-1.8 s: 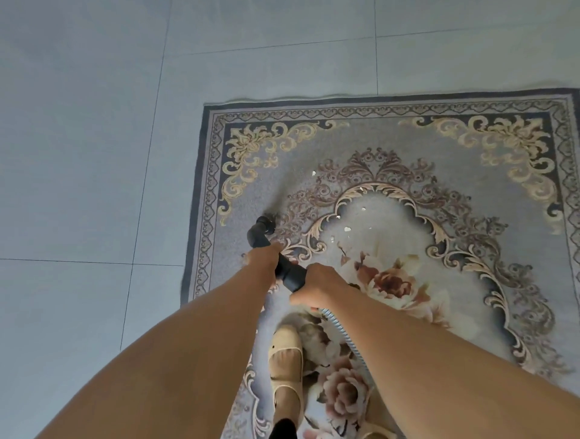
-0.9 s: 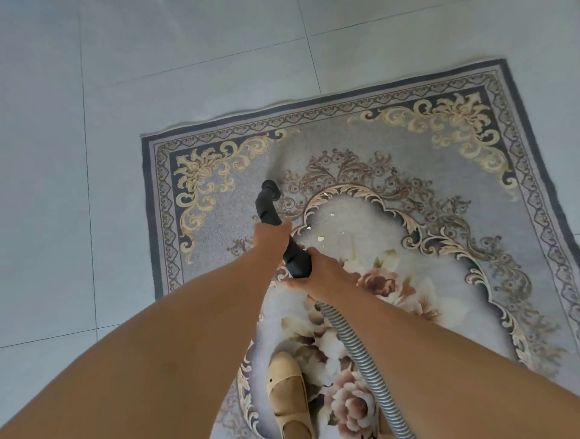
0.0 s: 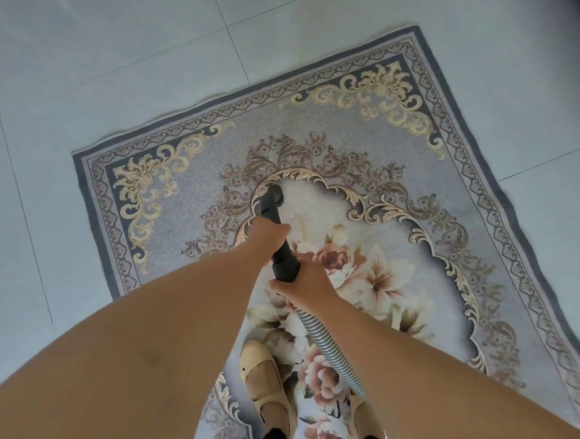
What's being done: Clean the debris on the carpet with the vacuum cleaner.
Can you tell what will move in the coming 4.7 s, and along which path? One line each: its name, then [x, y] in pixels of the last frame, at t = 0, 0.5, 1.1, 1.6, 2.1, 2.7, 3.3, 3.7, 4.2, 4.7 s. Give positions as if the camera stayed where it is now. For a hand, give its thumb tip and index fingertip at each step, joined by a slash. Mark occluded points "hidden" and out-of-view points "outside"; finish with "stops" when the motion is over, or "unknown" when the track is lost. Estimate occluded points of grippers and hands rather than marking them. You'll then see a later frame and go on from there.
black vacuum nozzle handle with grey hose: [274, 226] [295, 265] [293, 251] [334, 303] [263, 283] [284, 306] [274, 312] [250, 325] [287, 318] [274, 276]
left hand: [287, 228]/[279, 231] [311, 261]/[295, 264] [304, 248]/[295, 250] [349, 300]/[330, 301] [279, 281]/[267, 284] [298, 300]/[284, 299] [285, 308]/[274, 309] [265, 318]/[253, 320] [301, 314]/[288, 311] [289, 275]/[272, 275]
right hand: [276, 284]/[286, 281] [295, 328]/[308, 319] [291, 307]/[301, 297] [348, 370]/[360, 359] [279, 349]/[294, 326] [293, 368]/[305, 361] [282, 378]/[294, 361] [273, 389]/[281, 369] [297, 383]/[313, 360] [286, 335]/[290, 321]

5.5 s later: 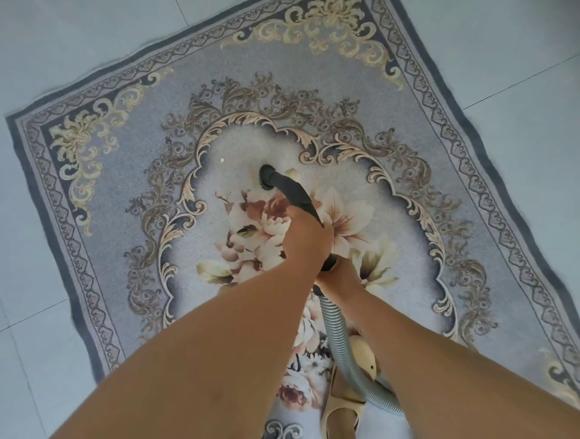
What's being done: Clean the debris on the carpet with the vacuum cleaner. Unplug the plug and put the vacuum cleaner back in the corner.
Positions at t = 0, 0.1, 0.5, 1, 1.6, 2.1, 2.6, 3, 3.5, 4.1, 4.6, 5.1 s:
black vacuum nozzle handle with grey hose: [308, 211] [303, 218] [254, 254] [234, 264] [208, 194] [262, 223] [316, 266] [355, 296] outside outside outside outside
left hand: [322, 219]/[298, 213] [317, 224]/[293, 219] [272, 256]/[257, 258] [253, 265]/[245, 269] [228, 197]/[218, 204] [283, 224]/[265, 228] [338, 269]/[316, 277] [382, 305]/[358, 309] outside outside outside outside
right hand: [311, 276]/[318, 280] [301, 277]/[312, 275] [280, 306]/[291, 289] [265, 311]/[279, 287] [227, 248]/[244, 226] [285, 278]/[298, 266] [329, 334]/[346, 328] [372, 421]/[409, 418] outside outside outside outside

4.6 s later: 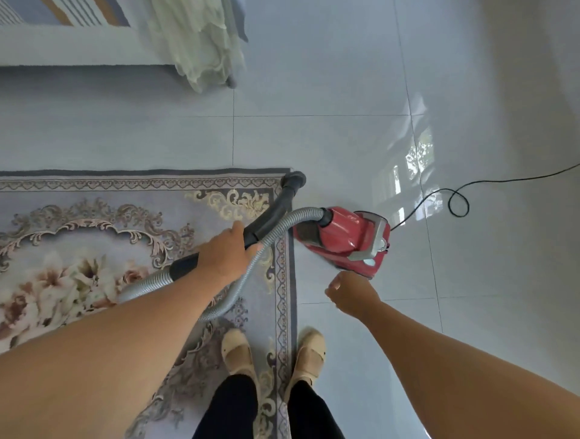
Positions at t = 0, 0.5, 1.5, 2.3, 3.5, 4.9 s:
black vacuum nozzle handle with grey hose: [249, 235] [291, 224] [325, 244] [323, 247] [320, 255] [201, 270]
left hand: [258, 241]/[239, 236] [310, 222]/[295, 215] [352, 244]/[339, 235] [352, 246]/[339, 237] [341, 253]/[327, 245] [200, 268]/[182, 271]
right hand: [328, 288]/[333, 290] [352, 268]/[352, 270] [355, 284]/[373, 254] [357, 284]/[375, 257] [368, 279]/[374, 243] [266, 265]/[258, 227]

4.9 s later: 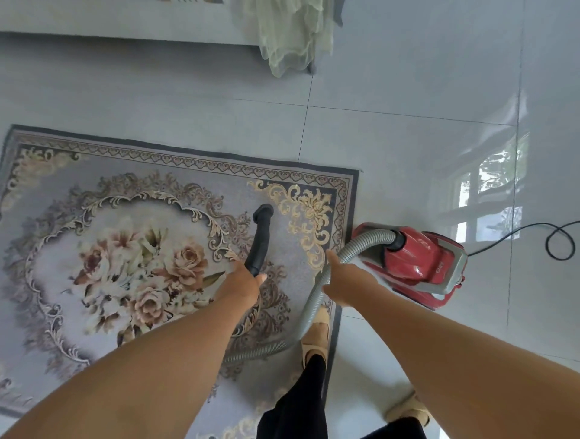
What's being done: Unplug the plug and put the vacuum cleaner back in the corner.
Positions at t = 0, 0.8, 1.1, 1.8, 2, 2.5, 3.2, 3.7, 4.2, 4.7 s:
black vacuum nozzle handle with grey hose: [254, 262] [167, 211] stops
left hand: [262, 274]/[243, 272] [297, 275]/[275, 281] [372, 309]/[360, 339] unknown
right hand: [332, 287]/[328, 242] [441, 308]/[445, 310] outside unknown

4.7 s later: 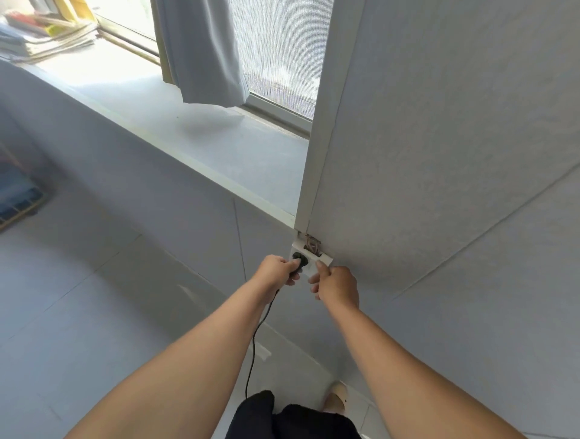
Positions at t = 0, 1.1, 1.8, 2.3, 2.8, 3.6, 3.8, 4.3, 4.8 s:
black power plug with cord: [298, 262] [201, 347] outside hidden hidden outside outside outside outside
left hand: [297, 260]/[300, 271] [206, 343]/[211, 344] outside outside outside outside outside outside outside
right hand: [321, 258]/[311, 281] [237, 358]/[243, 360] outside outside outside outside outside outside outside

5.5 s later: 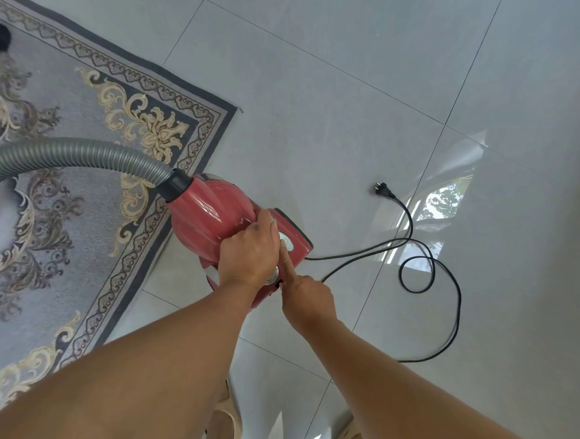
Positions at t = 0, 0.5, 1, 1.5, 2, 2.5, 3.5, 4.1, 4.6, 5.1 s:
red canister vacuum cleaner: [237, 237] [238, 238] [238, 239] [236, 241] [207, 241] [208, 242] [202, 268] [191, 267] [184, 273] [182, 276]
left hand: [272, 223]/[262, 228] [277, 221]/[266, 215] [272, 218]/[263, 219] [269, 222]/[260, 225] [226, 200]/[224, 203] [239, 201]/[228, 201] [196, 228]/[188, 224] [200, 215]/[183, 224] [186, 215]/[182, 224] [191, 231]/[180, 224]
right hand: [287, 282]/[287, 237] [285, 281]/[285, 234] [290, 281]/[282, 232] [283, 240]/[290, 259] [242, 214]/[256, 231] [247, 217]/[257, 230] [301, 257]/[298, 274] [246, 236]/[253, 245] [208, 221]/[225, 231] [202, 223]/[219, 227]

